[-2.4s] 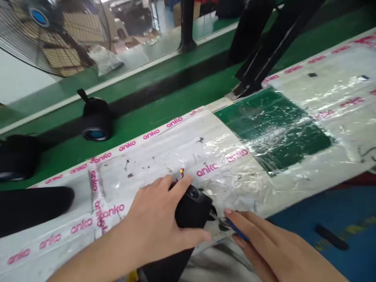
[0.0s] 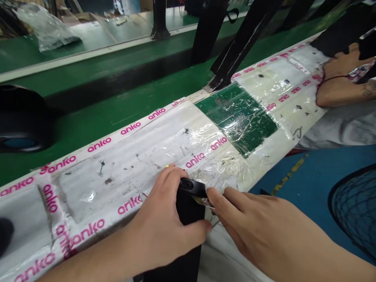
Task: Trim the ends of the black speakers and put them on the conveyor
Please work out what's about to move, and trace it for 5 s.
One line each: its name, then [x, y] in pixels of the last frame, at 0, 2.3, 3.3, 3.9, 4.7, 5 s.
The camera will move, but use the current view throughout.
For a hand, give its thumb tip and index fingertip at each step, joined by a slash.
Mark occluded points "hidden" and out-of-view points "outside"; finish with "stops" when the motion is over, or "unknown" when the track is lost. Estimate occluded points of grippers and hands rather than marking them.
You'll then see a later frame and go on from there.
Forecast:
blue utility knife: [209, 204] [275, 221] [216, 220] [210, 220] [208, 216] [235, 223]
black cylindrical speaker: [182, 233] [188, 241] [177, 241] [176, 238] [178, 242] [181, 243]
left hand: [199, 218]/[192, 186] [208, 227]/[191, 156] [202, 243]/[189, 196] [198, 235]/[191, 195] [201, 230]/[191, 195] [199, 224]/[185, 194]
right hand: [239, 217]/[207, 195] [269, 224]/[251, 209] [237, 229]/[210, 210] [239, 242]/[205, 211] [228, 228]/[207, 209] [250, 228]/[227, 214]

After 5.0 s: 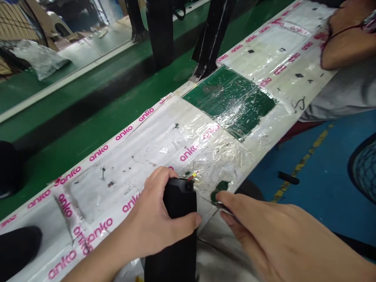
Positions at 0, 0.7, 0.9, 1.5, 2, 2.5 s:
blue utility knife: [223, 208] [200, 202] [198, 202] [201, 202] [243, 185] [225, 188]
black cylindrical speaker: [175, 231] [177, 225] [177, 225] [176, 223] [168, 231] [178, 232]
left hand: [192, 213]/[178, 187] [186, 219]/[179, 190] [186, 219]/[179, 191] [186, 218]/[180, 192] [178, 218]/[174, 184] [178, 251]/[157, 190]
right hand: [239, 210]/[216, 200] [232, 223]/[196, 195] [232, 226]/[197, 194] [226, 217]/[198, 194] [234, 185]/[222, 181] [202, 200]/[205, 174]

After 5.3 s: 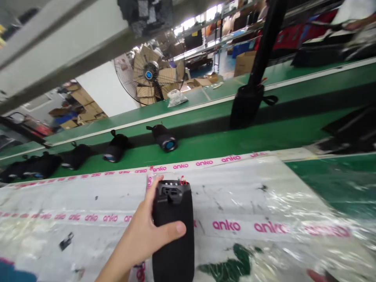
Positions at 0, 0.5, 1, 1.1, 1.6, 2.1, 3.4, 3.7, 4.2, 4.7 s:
black cylindrical speaker: [173, 231] [227, 256] [238, 256] [249, 270] [253, 272] outside [279, 281] outside outside outside
left hand: [181, 219]/[160, 177] [244, 273]/[212, 193] [261, 279]/[227, 207] outside/[233, 216] outside/[246, 210] outside/[286, 248] outside/[282, 260] outside/[289, 262] outside/[296, 261] outside/[285, 248]

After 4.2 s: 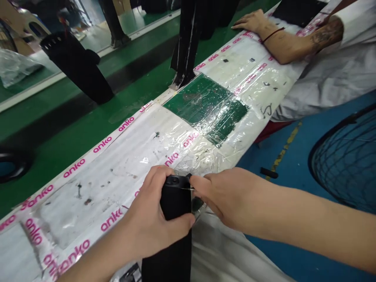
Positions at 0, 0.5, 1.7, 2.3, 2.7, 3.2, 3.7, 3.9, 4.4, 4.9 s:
blue utility knife: [195, 193] [199, 199] [191, 194] [194, 191] [213, 195] [185, 204] [184, 203] [181, 201] [193, 205] [224, 195]
black cylindrical speaker: [172, 231] [165, 231] [166, 222] [169, 229] [149, 242] [153, 237] [153, 234] [153, 232] [160, 242] [157, 240]
left hand: [184, 211]/[178, 181] [182, 223]/[172, 178] [179, 226]/[172, 191] [185, 218]/[174, 193] [167, 218]/[160, 194] [171, 216]/[166, 189] [169, 217]/[167, 192] [165, 216]/[163, 193] [175, 216]/[173, 197] [168, 228]/[167, 178]
right hand: [214, 200]/[199, 196] [208, 198]/[193, 191] [206, 191]/[190, 187] [216, 198]/[196, 191] [216, 191]/[205, 189] [197, 201]/[183, 196] [199, 202]/[181, 196] [193, 203]/[178, 195] [212, 212]/[192, 204] [218, 196]/[207, 193]

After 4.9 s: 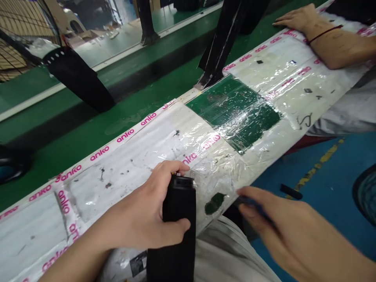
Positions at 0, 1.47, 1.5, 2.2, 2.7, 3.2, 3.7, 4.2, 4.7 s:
blue utility knife: [248, 202] [200, 197] [200, 197] [198, 187] [202, 196] [268, 201] [246, 239] [207, 205] [206, 204]
black cylindrical speaker: [174, 232] [178, 224] [178, 225] [179, 235] [171, 241] [164, 232] [170, 231] [169, 229] [170, 226]
left hand: [185, 224]/[187, 175] [184, 222]/[192, 187] [184, 222]/[191, 187] [185, 216]/[188, 183] [191, 226]/[195, 194] [180, 215]/[186, 180] [180, 234]/[182, 180] [175, 236]/[180, 186] [174, 234]/[181, 185]
right hand: [240, 203]/[228, 197] [215, 203]/[198, 193] [216, 204]/[198, 193] [213, 196]/[198, 190] [226, 212]/[209, 202] [258, 209]/[246, 209] [219, 212]/[223, 232] [214, 204]/[202, 196] [215, 204]/[203, 197]

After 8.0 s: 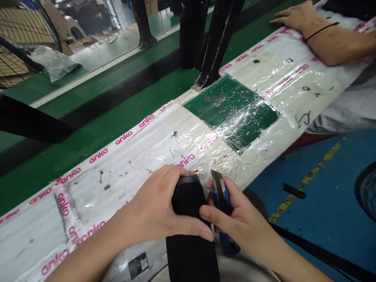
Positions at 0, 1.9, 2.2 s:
black cylindrical speaker: [190, 231] [15, 113] [15, 113]
black cylindrical speaker: [32, 121] [67, 181] [119, 220]
left hand: [216, 236]/[192, 185] [61, 173]/[8, 156] [126, 209]/[99, 163]

